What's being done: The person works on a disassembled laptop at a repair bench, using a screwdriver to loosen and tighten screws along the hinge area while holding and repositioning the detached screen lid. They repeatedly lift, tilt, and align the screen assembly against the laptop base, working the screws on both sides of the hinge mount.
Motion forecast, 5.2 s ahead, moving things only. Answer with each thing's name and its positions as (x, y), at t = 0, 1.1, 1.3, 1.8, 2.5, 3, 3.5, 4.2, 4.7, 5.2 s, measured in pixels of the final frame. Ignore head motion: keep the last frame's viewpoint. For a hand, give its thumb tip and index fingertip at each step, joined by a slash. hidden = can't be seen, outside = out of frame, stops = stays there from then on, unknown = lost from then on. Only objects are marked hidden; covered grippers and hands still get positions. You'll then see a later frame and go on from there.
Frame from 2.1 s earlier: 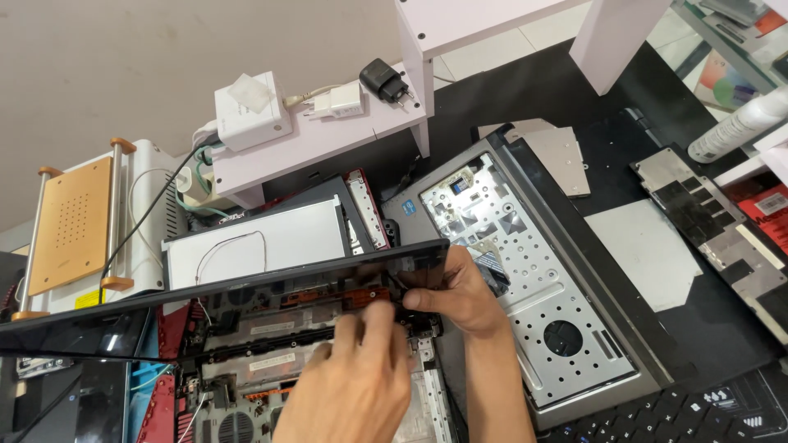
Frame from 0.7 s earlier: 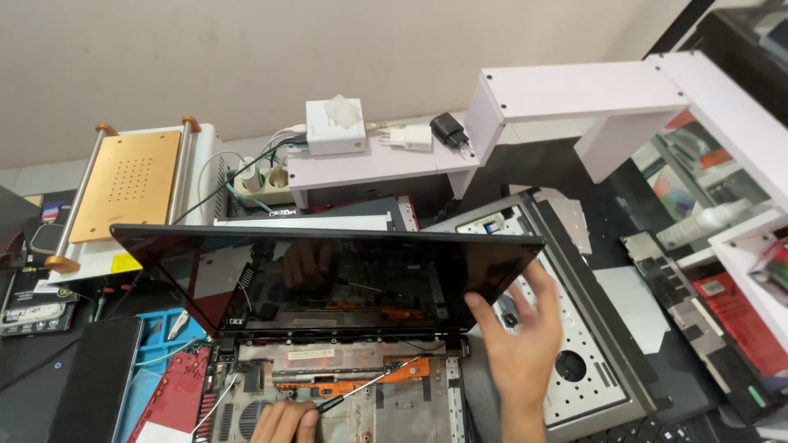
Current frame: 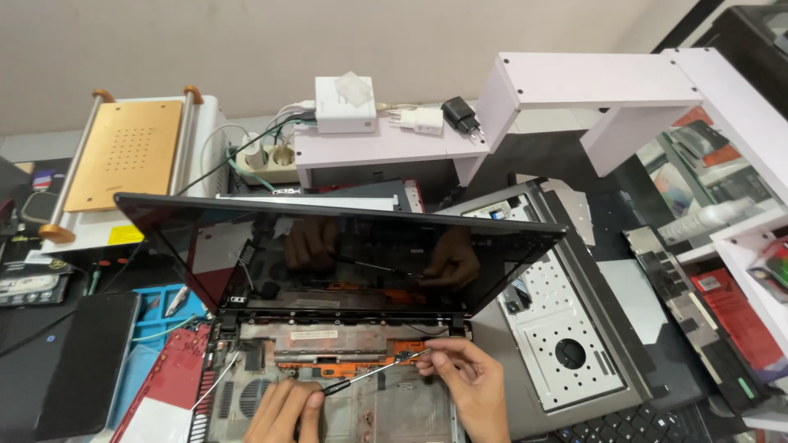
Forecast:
right hand: (436, 355)/(429, 343) (434, 358)/(431, 349) (435, 357)/(431, 350) (422, 365)/(420, 358) (409, 372)/(409, 354) (408, 374)/(407, 360) (406, 376)/(406, 356) (407, 376)/(407, 357) (410, 375)/(408, 364) (410, 373)/(408, 364)

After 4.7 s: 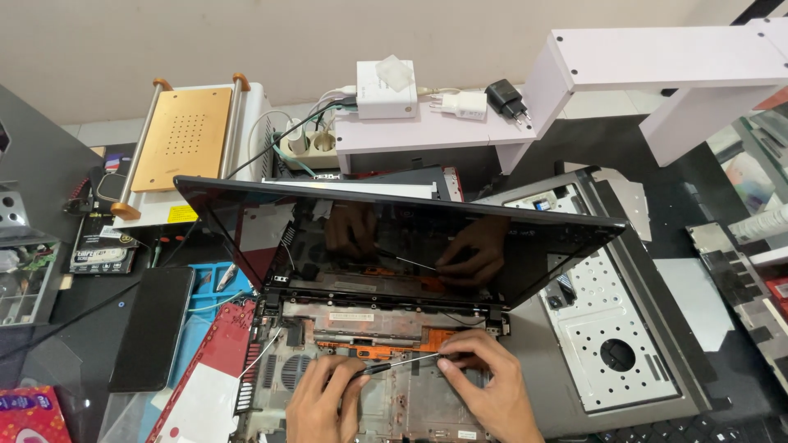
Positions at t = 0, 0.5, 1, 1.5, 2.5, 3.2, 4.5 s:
right hand: (444, 362)/(443, 351) (444, 361)/(443, 351) (443, 361)/(443, 354) (448, 355)/(449, 349) (464, 345)/(461, 340) (463, 347)/(460, 338) (517, 308)/(542, 269)

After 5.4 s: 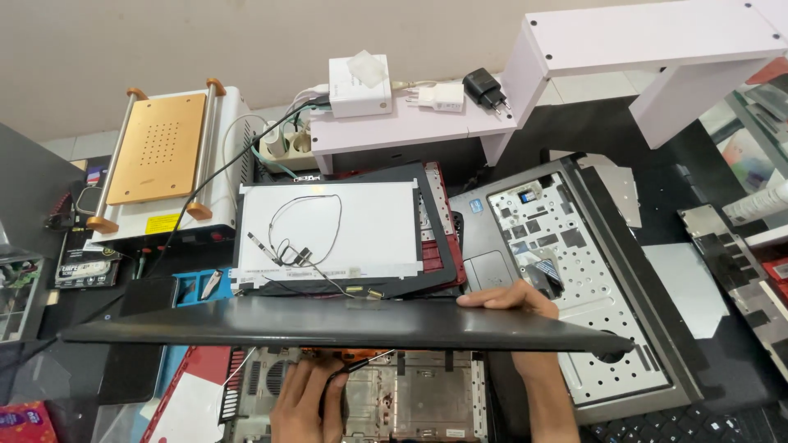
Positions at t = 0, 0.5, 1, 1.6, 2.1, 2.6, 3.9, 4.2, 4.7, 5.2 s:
black laptop with hinged screen and stripped base: (355, 322) (356, 319) (355, 329) (345, 334) (356, 327) (374, 308) (366, 301) (363, 296) (360, 293) (356, 287)
left hand: (337, 376)/(337, 365) (338, 377)/(337, 366) (338, 376)/(337, 365) (331, 375)/(328, 362) (359, 381)/(355, 363) (414, 370)/(418, 333) (488, 367)/(476, 327) (507, 360)/(497, 320) (514, 364)/(504, 330) (506, 359)/(497, 320)
right hand: (496, 309)/(497, 308) (489, 295)/(495, 306) (486, 297)/(492, 310) (482, 302)/(487, 308) (498, 314)/(487, 305) (526, 314)/(487, 300) (502, 299)/(492, 295) (495, 300)/(494, 294) (491, 300)/(493, 293) (488, 295)/(494, 296)

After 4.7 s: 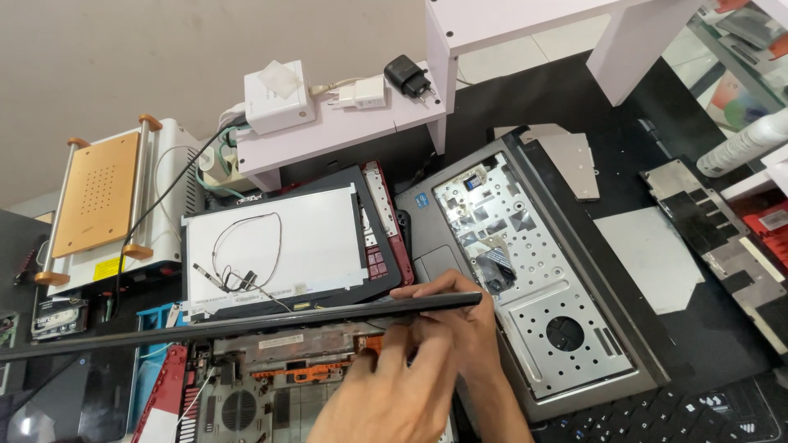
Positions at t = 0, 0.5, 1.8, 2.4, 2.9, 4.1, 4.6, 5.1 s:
black laptop with hinged screen and stripped base: (265, 325) (263, 319) (268, 322) (261, 333) (264, 331) (62, 439) (86, 409) (165, 396)
black-handled screwdriver: hidden hidden hidden hidden hidden (340, 400) (345, 380) (335, 376)
left hand: (435, 377)/(425, 340) (428, 372)/(417, 331) (428, 377)/(419, 335) (411, 369)/(399, 324) (416, 375)/(401, 346) (303, 413)/(302, 406) (303, 397)/(308, 399) (296, 400)/(300, 396)
right hand: (427, 305)/(426, 299) (426, 300)/(430, 301) (428, 308)/(428, 298) (424, 307)/(425, 300) (425, 309)/(428, 302) (439, 301)/(427, 303) (427, 284)/(433, 274) (431, 311)/(424, 307)

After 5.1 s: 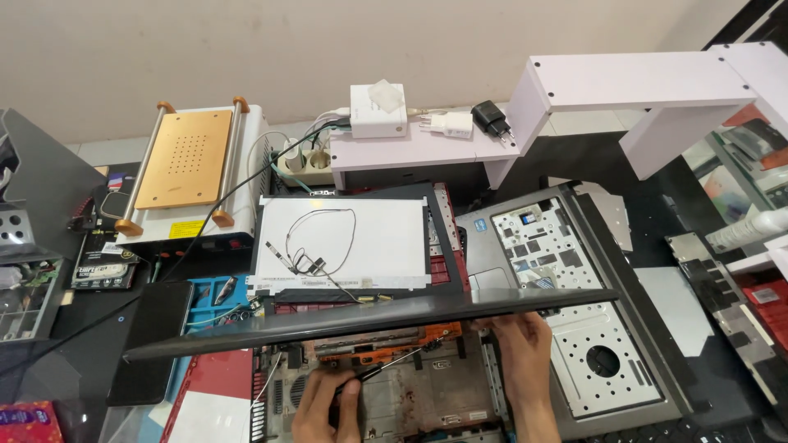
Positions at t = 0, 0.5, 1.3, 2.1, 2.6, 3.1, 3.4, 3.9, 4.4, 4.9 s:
black laptop with hinged screen and stripped base: (376, 325) (383, 321) (383, 321) (383, 321) (383, 321) (383, 321) (377, 317) (371, 314) (360, 311) (354, 322)
black-handled screwdriver: (388, 364) (385, 365) (364, 376) (196, 377) (198, 381) (261, 439) (317, 395) (316, 373) (323, 365) (322, 364)
left hand: (350, 381)/(351, 379) (349, 381)/(347, 380) (327, 400)/(319, 389) (143, 433)/(160, 385) (161, 440)/(164, 388) (215, 441)/(213, 440) (284, 403)/(280, 410) (287, 384)/(281, 382) (289, 384)/(286, 379) (288, 380)/(283, 375)
right hand: (497, 314)/(489, 310) (461, 337)/(455, 326) (449, 351)/(450, 326) (446, 342)/(450, 328) (367, 376)/(368, 357) (466, 376)/(476, 339) (428, 343)/(438, 300) (410, 327)/(421, 296) (399, 315)/(412, 292) (389, 329)/(403, 307)

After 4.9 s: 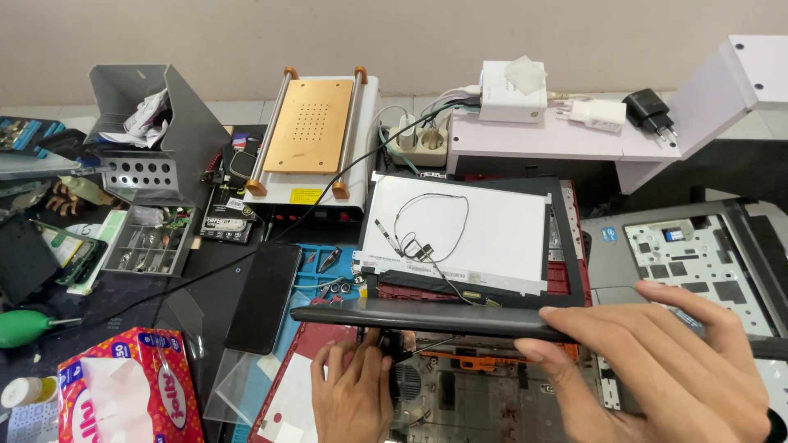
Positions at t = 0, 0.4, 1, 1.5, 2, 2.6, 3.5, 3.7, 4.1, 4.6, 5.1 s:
black laptop with hinged screen and stripped base: (517, 325) (524, 313) (541, 289) (532, 279) (520, 279) (519, 258) (525, 269) (520, 269) (518, 270) (521, 259) (523, 268)
left hand: (384, 360)/(378, 354) (383, 362)/(379, 359) (386, 365)/(381, 362) (385, 361)/(381, 349) (384, 360)/(378, 336) (383, 359)/(378, 337) (376, 357)/(372, 339) (374, 357)/(368, 333) (369, 355)/(364, 357) (376, 359)/(372, 361) (382, 366)/(379, 371)
right hand: (535, 336)/(555, 316) (528, 305)/(556, 292) (531, 281)/(563, 261) (522, 261)/(558, 243) (508, 238)/(544, 231) (509, 205)/(541, 200) (504, 227)/(546, 217) (499, 223)/(541, 211) (504, 218)/(541, 207) (502, 204)/(537, 193) (510, 209)/(553, 206)

